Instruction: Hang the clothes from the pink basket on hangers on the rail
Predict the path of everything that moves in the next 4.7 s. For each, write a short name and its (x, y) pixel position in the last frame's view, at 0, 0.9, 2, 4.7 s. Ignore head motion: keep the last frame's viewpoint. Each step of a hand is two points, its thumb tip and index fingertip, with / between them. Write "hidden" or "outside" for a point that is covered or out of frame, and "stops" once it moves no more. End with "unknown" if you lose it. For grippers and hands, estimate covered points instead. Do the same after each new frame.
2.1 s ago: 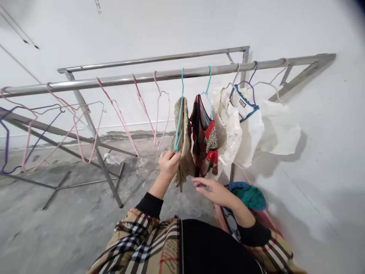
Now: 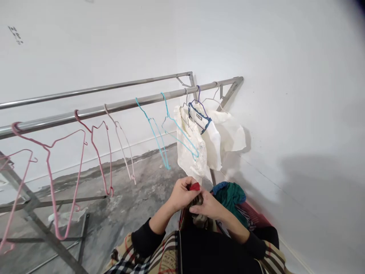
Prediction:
olive khaki garment: (200, 220) (229, 211) (226, 211) hidden
red leopard-print garment: (196, 195) (233, 195) (229, 191) hidden
cream lace top: (191, 148) (199, 154) (196, 158) hidden
left hand: (201, 189)/(195, 193) (204, 140)/(196, 142) (187, 152)/(189, 149) (214, 137)/(207, 138)
right hand: (189, 209)/(186, 190) (234, 198)/(232, 210) (228, 191)/(228, 203) unknown

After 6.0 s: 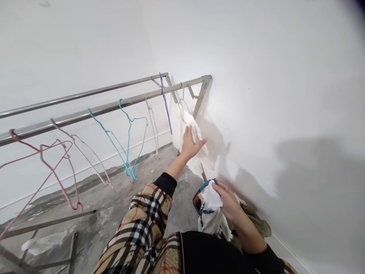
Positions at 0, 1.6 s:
left hand: (206, 139)/(192, 126) (186, 138)/(187, 138)

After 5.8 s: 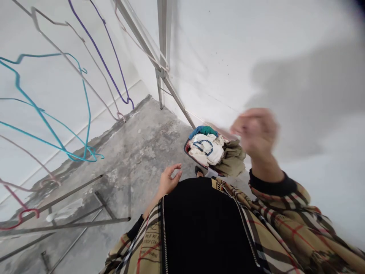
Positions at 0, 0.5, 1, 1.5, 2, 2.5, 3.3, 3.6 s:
white top with blue trim: (204, 147) (204, 144) (215, 135) (223, 145) (186, 153) (172, 160) (179, 167) (179, 163)
left hand: (180, 171)/(181, 166) (176, 175)/(176, 170) (179, 172)/(179, 167) (205, 154)/(192, 136) (150, 154)/(153, 147) (143, 169)/(143, 159) (168, 166)/(168, 163) (165, 167)/(165, 163)
right hand: (236, 123)/(226, 119) (209, 148)/(209, 146) (227, 129)/(224, 128) (238, 133)/(239, 135) (221, 129)/(213, 117) (207, 139)/(196, 134) (201, 163)/(197, 166) (203, 155)/(197, 158)

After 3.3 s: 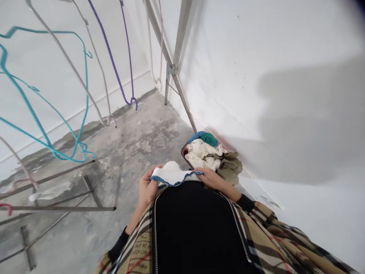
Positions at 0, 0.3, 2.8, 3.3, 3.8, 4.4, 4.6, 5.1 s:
white top with blue trim: (174, 175) (174, 172) hidden hidden hidden outside outside outside
bunch of pink and turquoise hangers: (37, 122) (37, 122) outside outside (86, 91) hidden hidden hidden
right hand: (197, 173)/(192, 176) (200, 167)/(194, 168) unknown

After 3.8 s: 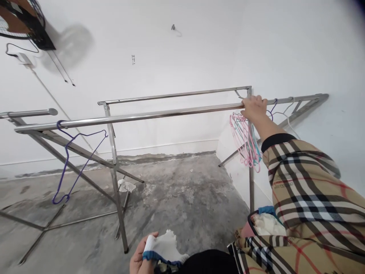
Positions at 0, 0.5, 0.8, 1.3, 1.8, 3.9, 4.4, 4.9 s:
white top with blue trim: hidden (148, 268) outside outside outside (176, 226) (194, 242) (186, 231)
purple hanger: (78, 158) (78, 158) (78, 158) (81, 158) (129, 189) (220, 238) (210, 233) (200, 209)
bunch of pink and turquoise hangers: (245, 139) (253, 147) stops
right hand: (242, 109)/(244, 105) (182, 126)/(183, 115) (114, 174)/(114, 162) (42, 159)/(52, 155) (119, 207)/(130, 206) (225, 233)/(220, 240) (206, 223)/(206, 234) (218, 218)/(218, 219)

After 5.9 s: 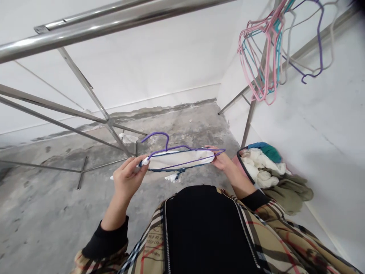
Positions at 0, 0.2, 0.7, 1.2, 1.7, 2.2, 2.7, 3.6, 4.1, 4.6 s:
white top with blue trim: (178, 161) (180, 159) (176, 163) (182, 160) (183, 164) (188, 154) (189, 159) (146, 161) (61, 142) (75, 125)
purple hanger: (174, 155) (171, 155) (164, 153) (172, 155) (176, 153) (183, 145) (192, 136) (101, 130) outside (31, 93)
left hand: (147, 163)/(147, 157) (145, 164)/(145, 159) (147, 163)/(147, 159) (157, 163)/(154, 162) (152, 158)/(152, 157) (142, 153)/(144, 149) (128, 148)/(126, 145) (129, 149)/(130, 142) (19, 114)/(10, 106) (72, 132)/(40, 115)
right hand: (207, 149)/(204, 148) (213, 144)/(212, 142) (215, 149)/(212, 140) (211, 151)/(206, 150) (213, 153)/(208, 153) (220, 151)/(216, 149) (228, 147)/(224, 147) (171, 169)/(165, 156) (203, 167)/(201, 162) (201, 172)/(198, 168)

